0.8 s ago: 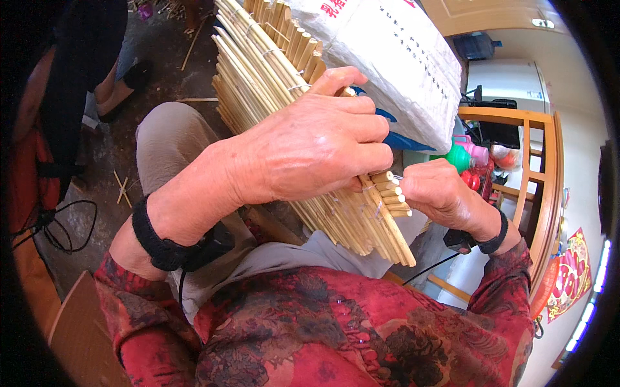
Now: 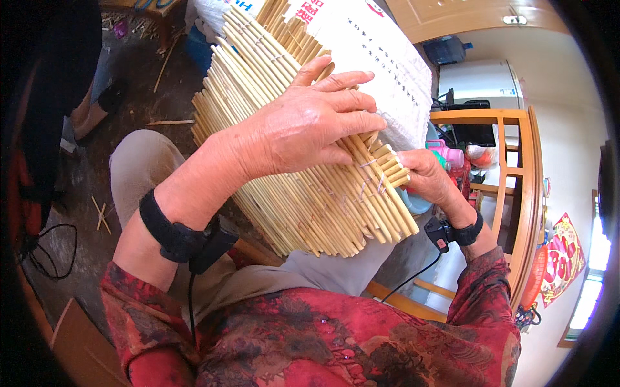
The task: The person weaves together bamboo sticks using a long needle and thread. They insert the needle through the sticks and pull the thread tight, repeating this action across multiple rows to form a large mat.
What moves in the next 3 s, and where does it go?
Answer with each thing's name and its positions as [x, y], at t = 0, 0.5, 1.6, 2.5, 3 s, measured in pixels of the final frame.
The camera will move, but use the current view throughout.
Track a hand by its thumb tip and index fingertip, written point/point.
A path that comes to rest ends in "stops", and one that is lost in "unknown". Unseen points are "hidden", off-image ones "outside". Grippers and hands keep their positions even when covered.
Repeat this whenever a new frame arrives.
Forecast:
bamboo stick mat: [295, 184] [315, 198] [257, 139] [277, 156] [274, 136]
left hand: [338, 155]/[380, 126] [328, 185]/[353, 163] [362, 160]/[368, 146] [363, 145]/[365, 138] [363, 120]/[364, 110]
right hand: [389, 176]/[381, 172] [381, 199]/[376, 189] [410, 204]/[406, 204] [374, 159]/[377, 154] [362, 249]/[364, 248]

